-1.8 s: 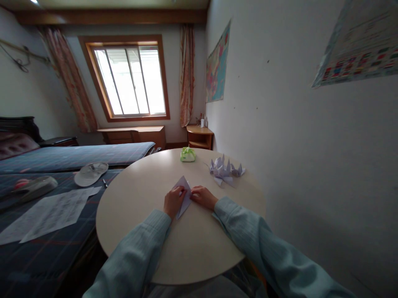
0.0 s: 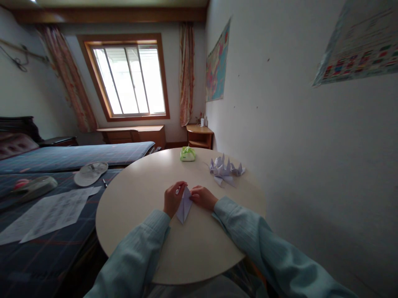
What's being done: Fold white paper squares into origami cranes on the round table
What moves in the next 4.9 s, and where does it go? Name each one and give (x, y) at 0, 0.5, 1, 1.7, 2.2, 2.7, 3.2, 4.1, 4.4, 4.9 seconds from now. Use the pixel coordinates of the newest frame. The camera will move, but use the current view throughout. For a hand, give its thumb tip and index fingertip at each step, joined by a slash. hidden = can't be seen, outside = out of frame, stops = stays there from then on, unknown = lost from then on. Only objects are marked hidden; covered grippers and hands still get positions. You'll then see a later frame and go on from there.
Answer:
partly folded white origami paper: (185, 202) (188, 194) stops
right hand: (191, 198)/(189, 200) (197, 191)/(197, 193) (195, 193)/(199, 190) (193, 193)/(192, 194) (187, 203)/(192, 200) (186, 210)/(190, 205) (185, 211)/(191, 205) (187, 206)/(193, 209) (186, 209)/(189, 211) (188, 201)/(188, 202)

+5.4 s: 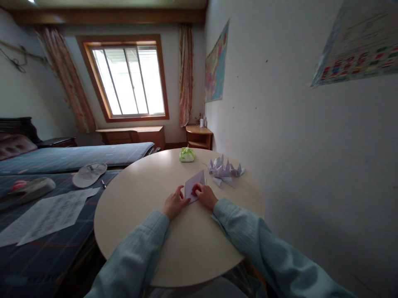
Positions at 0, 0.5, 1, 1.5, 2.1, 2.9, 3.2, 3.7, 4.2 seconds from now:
left hand: (189, 198)/(185, 187) (186, 197)/(187, 197) (187, 197)/(189, 200) (188, 197)/(189, 201) (185, 198)/(186, 198) (186, 206)/(188, 201) (186, 207)/(188, 202) (186, 208)/(188, 201) (184, 199)/(185, 200)

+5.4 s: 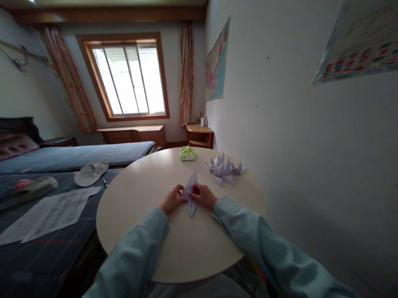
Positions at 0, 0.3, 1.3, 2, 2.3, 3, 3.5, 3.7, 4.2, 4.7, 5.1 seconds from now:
right hand: (190, 196)/(192, 194) (192, 195)/(193, 193) (192, 195)/(192, 194) (193, 194)/(195, 178) (192, 196)/(190, 186) (191, 197)/(190, 190) (191, 196)/(190, 185) (192, 195)/(191, 183) (194, 192)/(192, 182) (194, 192)/(193, 182) (194, 194)/(191, 187)

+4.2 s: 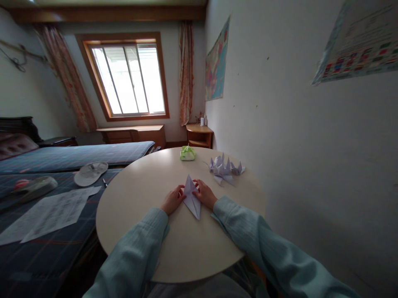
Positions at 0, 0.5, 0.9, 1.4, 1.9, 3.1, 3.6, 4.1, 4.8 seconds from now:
right hand: (194, 192)/(192, 182) (194, 192)/(193, 182) (194, 193)/(191, 187) (192, 194)/(192, 190) (194, 190)/(192, 191) (196, 193)/(192, 190) (194, 193)/(192, 191) stops

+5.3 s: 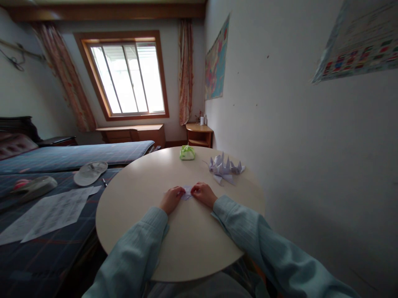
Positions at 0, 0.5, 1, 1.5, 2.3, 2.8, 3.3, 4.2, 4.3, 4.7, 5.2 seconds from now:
right hand: (193, 193)/(191, 193) (192, 192)/(191, 193) (190, 192)/(188, 193) (193, 194)/(188, 194) (188, 202)/(188, 196) (188, 203)/(188, 196) (188, 196)/(188, 196) stops

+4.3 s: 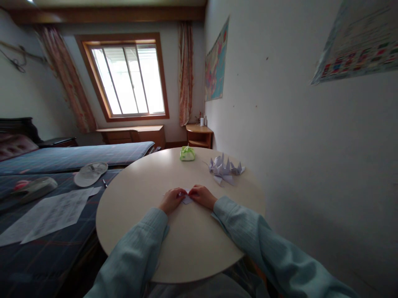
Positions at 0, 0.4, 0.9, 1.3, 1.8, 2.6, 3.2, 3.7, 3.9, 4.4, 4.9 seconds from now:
partly folded white origami paper: (187, 198) (187, 198) (187, 197) (187, 198) (188, 197) (188, 195) (188, 195) (188, 195) (187, 194) (176, 175) (180, 187)
left hand: (184, 197)/(187, 194) (184, 197)/(187, 194) (183, 197)/(188, 191) (184, 197)/(188, 194) (184, 197)/(188, 195) (184, 197)/(187, 192) (184, 198)/(191, 194) (182, 198)/(191, 195) (181, 195)/(188, 191) (170, 181)/(173, 178) (178, 185)/(181, 182)
right hand: (191, 196)/(188, 196) (191, 196)/(188, 195) (191, 196)/(188, 195) (191, 196)/(188, 195) (191, 196)/(189, 193) (191, 197)/(189, 192) (191, 197)/(189, 191) (190, 194)/(189, 191) (194, 185)/(193, 186) (197, 183)/(197, 181) (195, 186)/(194, 184)

